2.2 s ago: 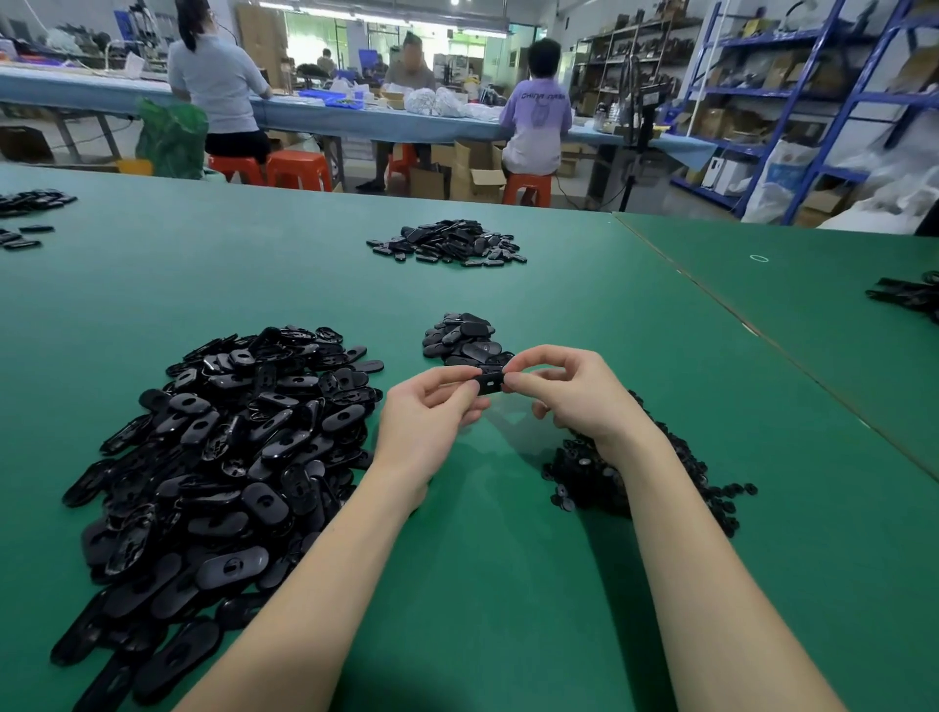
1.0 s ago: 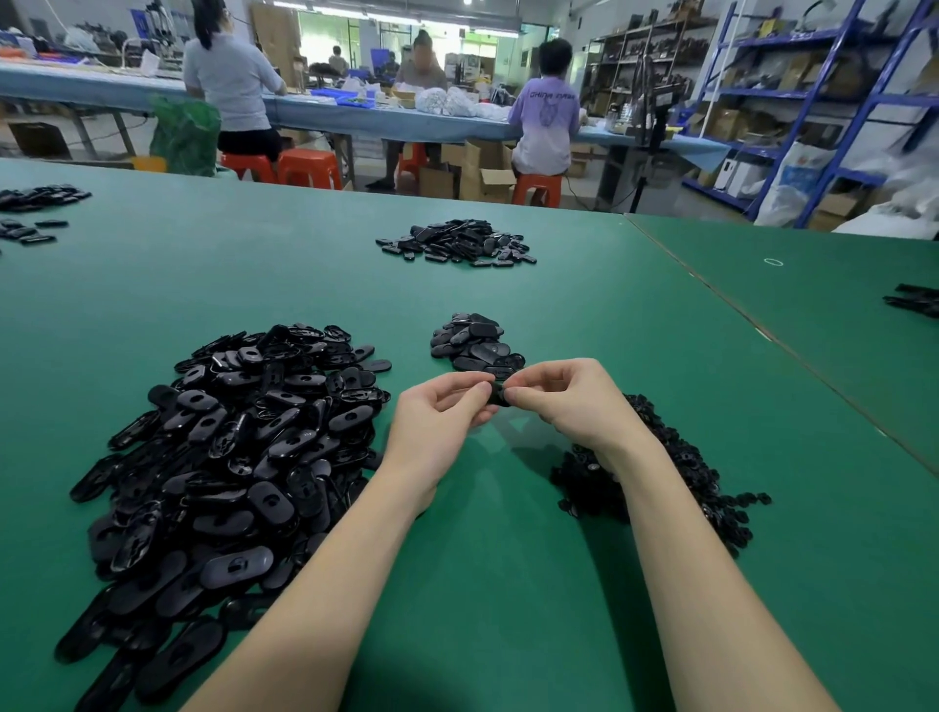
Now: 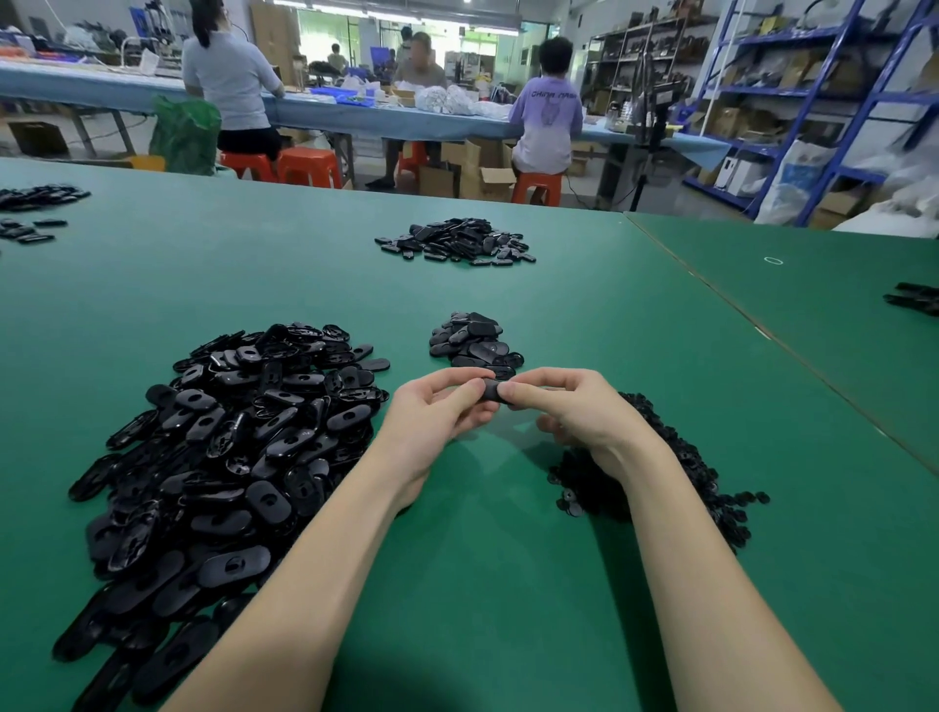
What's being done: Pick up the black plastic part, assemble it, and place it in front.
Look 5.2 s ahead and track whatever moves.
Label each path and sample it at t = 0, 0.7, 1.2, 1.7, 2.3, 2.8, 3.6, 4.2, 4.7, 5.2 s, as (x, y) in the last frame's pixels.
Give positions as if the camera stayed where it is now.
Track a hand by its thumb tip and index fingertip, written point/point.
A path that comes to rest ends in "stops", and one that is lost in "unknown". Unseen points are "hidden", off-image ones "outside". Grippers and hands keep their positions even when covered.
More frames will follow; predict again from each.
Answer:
black oval plastic shell: (491, 391) (490, 395) (484, 400) (486, 405) (500, 383) (492, 342) hidden hidden hidden hidden
black oval plastic shell: hidden hidden hidden hidden hidden hidden hidden (356, 396) (493, 366) (501, 380)
left hand: (481, 386)/(491, 380) (484, 402)/(480, 387) (491, 414)/(482, 401) (487, 416)/(477, 403) (497, 387)/(503, 377) (490, 348)/(491, 338) unknown
right hand: (494, 385)/(502, 391) (493, 393)/(494, 389) (494, 407)/(500, 402) (495, 411)/(503, 406) (519, 381)/(517, 381) (524, 380)/(520, 386) (406, 375)/(390, 376) (369, 398)/(352, 384) (507, 367)/(496, 358) (583, 386)/(563, 382)

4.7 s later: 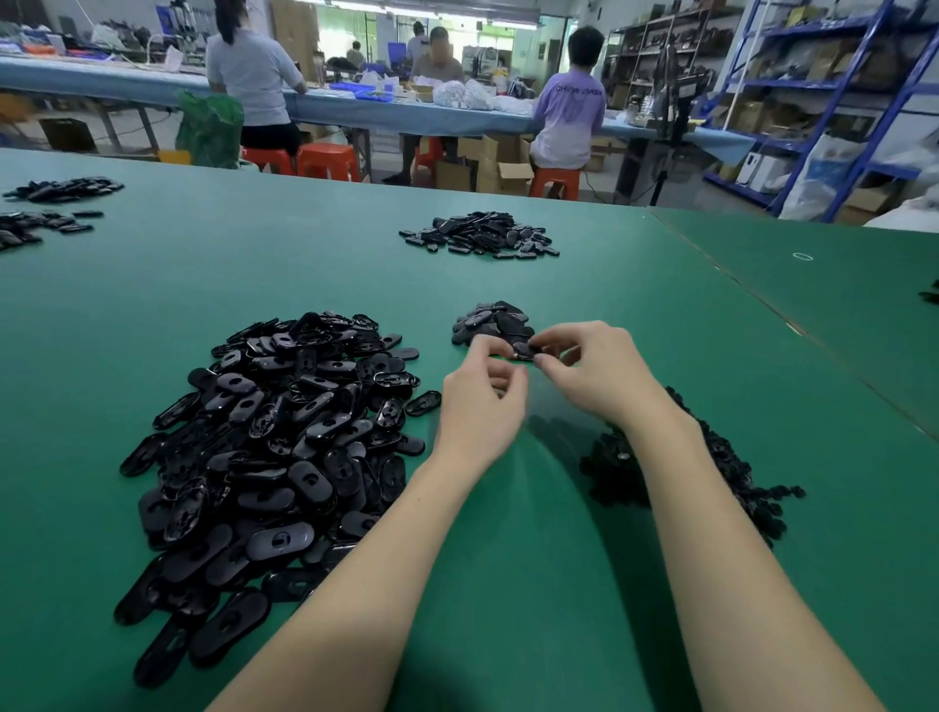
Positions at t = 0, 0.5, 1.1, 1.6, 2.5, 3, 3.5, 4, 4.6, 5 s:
black oval plastic shell: (524, 355) (532, 369) (528, 370) (532, 366) (535, 374) (524, 376) (521, 377) (523, 377) (524, 377) (544, 389)
small black round insert: (580, 393) (580, 393) (580, 375) (554, 366) hidden hidden hidden hidden hidden hidden
left hand: (521, 365)/(516, 356) (515, 368)/(523, 359) (511, 369)/(518, 361) (519, 376)/(524, 356) (526, 382)/(531, 369) (526, 382)/(529, 372) (526, 387)/(528, 376) (527, 388)/(530, 380) (527, 386)/(528, 378) (541, 399)/(540, 384)
right hand: (537, 356)/(526, 347) (613, 377)/(591, 373) (588, 374)/(583, 376) (550, 369)/(548, 374) (542, 373)/(550, 378) (530, 378)/(538, 377) (533, 383)/(541, 383) (535, 385)/(543, 384) (536, 386)/(542, 382) (557, 386)/(558, 379)

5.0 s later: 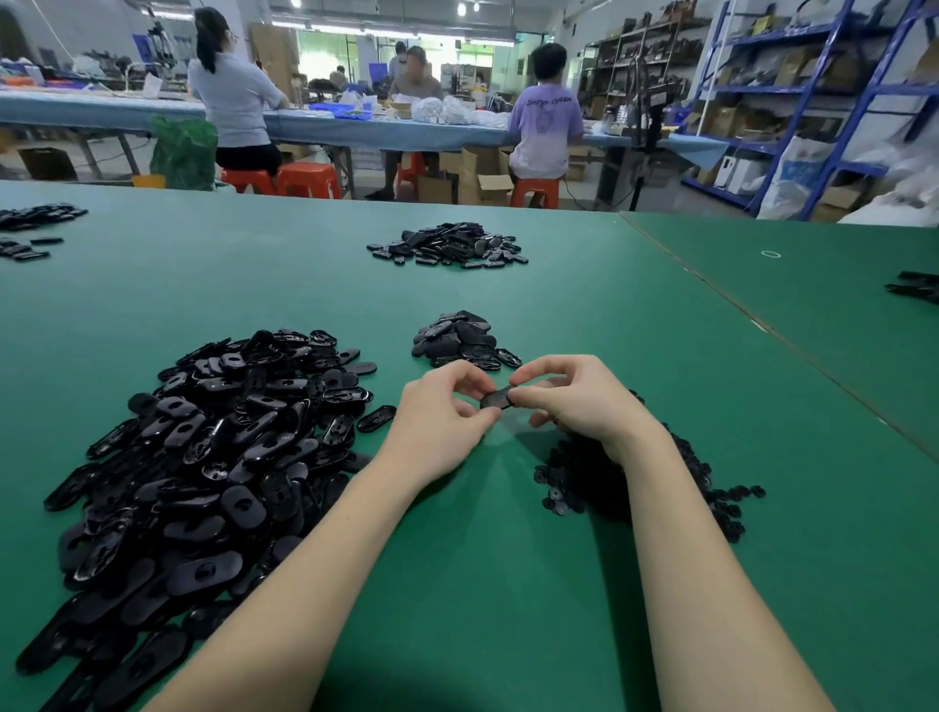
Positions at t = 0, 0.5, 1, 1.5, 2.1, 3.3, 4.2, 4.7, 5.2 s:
black oval plastic shell: (497, 398) (484, 346) hidden hidden hidden hidden hidden hidden hidden
black oval plastic shell: hidden hidden hidden hidden (392, 411) (505, 392) (478, 386) (476, 379) (478, 378)
small black round insert: hidden hidden hidden hidden hidden (554, 401) (499, 370) (497, 374) (486, 372)
left hand: (495, 408)/(493, 393) (476, 343)/(474, 345) (484, 375)/(486, 374) (396, 387)/(395, 370) (386, 403)/(390, 399) (503, 394)/(502, 386) (473, 408)/(467, 385) (473, 400)/(476, 370) (476, 397)/(481, 365)
right hand: (510, 394)/(511, 387) (525, 379)/(516, 379) (490, 388)/(485, 392) (438, 411)/(436, 418) (435, 412)/(433, 419) (565, 387)/(556, 387) (502, 368)/(507, 372) (501, 382)/(498, 372) (488, 376)/(492, 373)

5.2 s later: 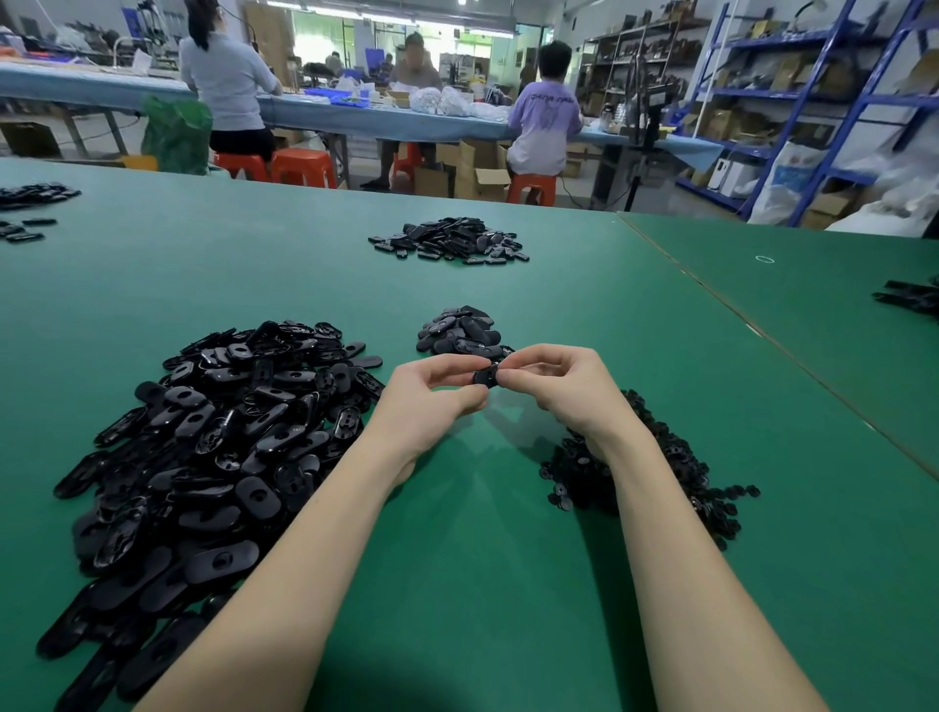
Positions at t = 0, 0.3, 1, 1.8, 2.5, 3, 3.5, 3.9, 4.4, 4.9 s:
black oval plastic shell: (487, 376) (484, 374) (484, 366) (478, 374) (470, 378) (476, 373) (469, 331) hidden hidden hidden
left hand: (486, 394)/(491, 363) (483, 389)/(490, 361) (477, 380)/(492, 358) (471, 376)/(478, 366) (470, 392)/(472, 378) (472, 384)/(479, 368) (460, 332)/(461, 319) (480, 350)/(472, 340) (414, 339)/(424, 337) (366, 390)/(380, 364)
right hand: (497, 373)/(501, 371) (492, 374)/(497, 372) (486, 370)/(491, 360) (481, 375)/(486, 375) (478, 386)/(492, 383) (489, 368)/(495, 364) (514, 358)/(512, 356) (509, 359)/(507, 361) (466, 399)/(466, 404) (460, 403)/(460, 409)

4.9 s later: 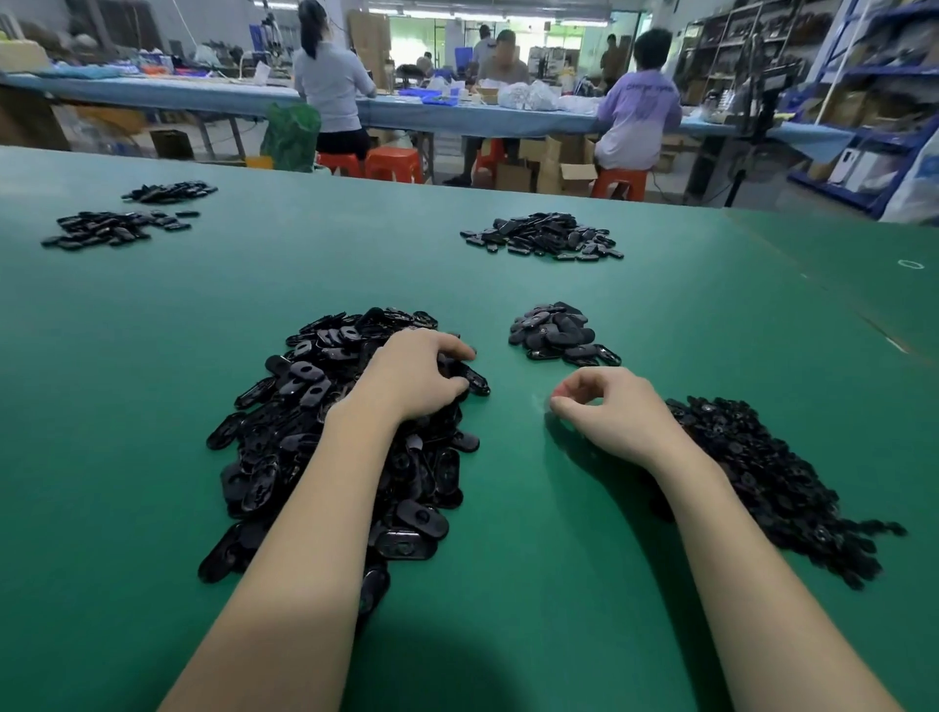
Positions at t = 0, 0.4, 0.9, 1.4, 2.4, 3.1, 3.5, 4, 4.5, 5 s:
black oval plastic shell: hidden hidden (478, 357) (586, 365) (614, 387) (594, 368) stops
left hand: (463, 379)/(477, 354) (472, 383)/(483, 363) (481, 358)/(481, 351) (569, 364)/(580, 366) (610, 396)/(604, 389) (587, 376)/(587, 356) (583, 365)/(586, 362) (589, 371)/(590, 366) (593, 377)/(589, 372) (596, 378)/(593, 373)
right hand: (554, 399)/(555, 404) (556, 398)/(555, 403) (556, 398)/(556, 405) (585, 383)/(582, 393) (660, 421)/(661, 414) (603, 373)/(605, 373) stops

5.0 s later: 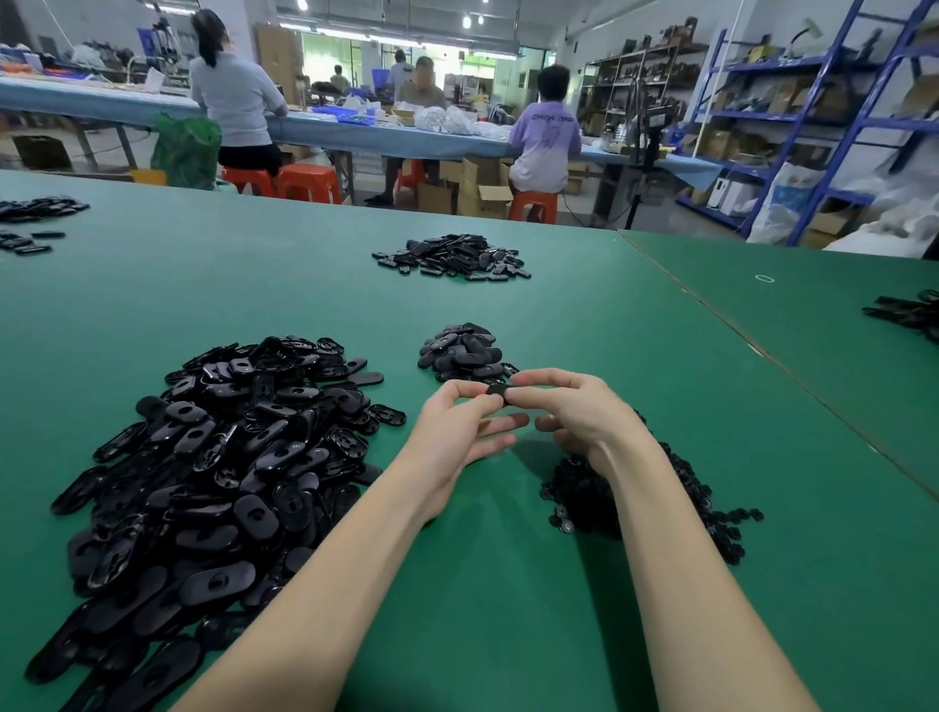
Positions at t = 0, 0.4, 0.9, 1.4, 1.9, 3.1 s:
black oval plastic shell: (497, 392) (499, 382) (492, 378) (486, 396) (482, 410) (488, 412)
left hand: (497, 399)/(494, 394) (487, 373)/(489, 385) (481, 376)/(490, 367) (487, 403)/(475, 389) (483, 418)/(482, 408) (489, 424)/(487, 415)
right hand: (504, 392)/(508, 386) (499, 392)/(506, 383) (495, 383)/(515, 374) (496, 399)/(490, 388) (490, 415)/(495, 410) (498, 421)/(505, 416)

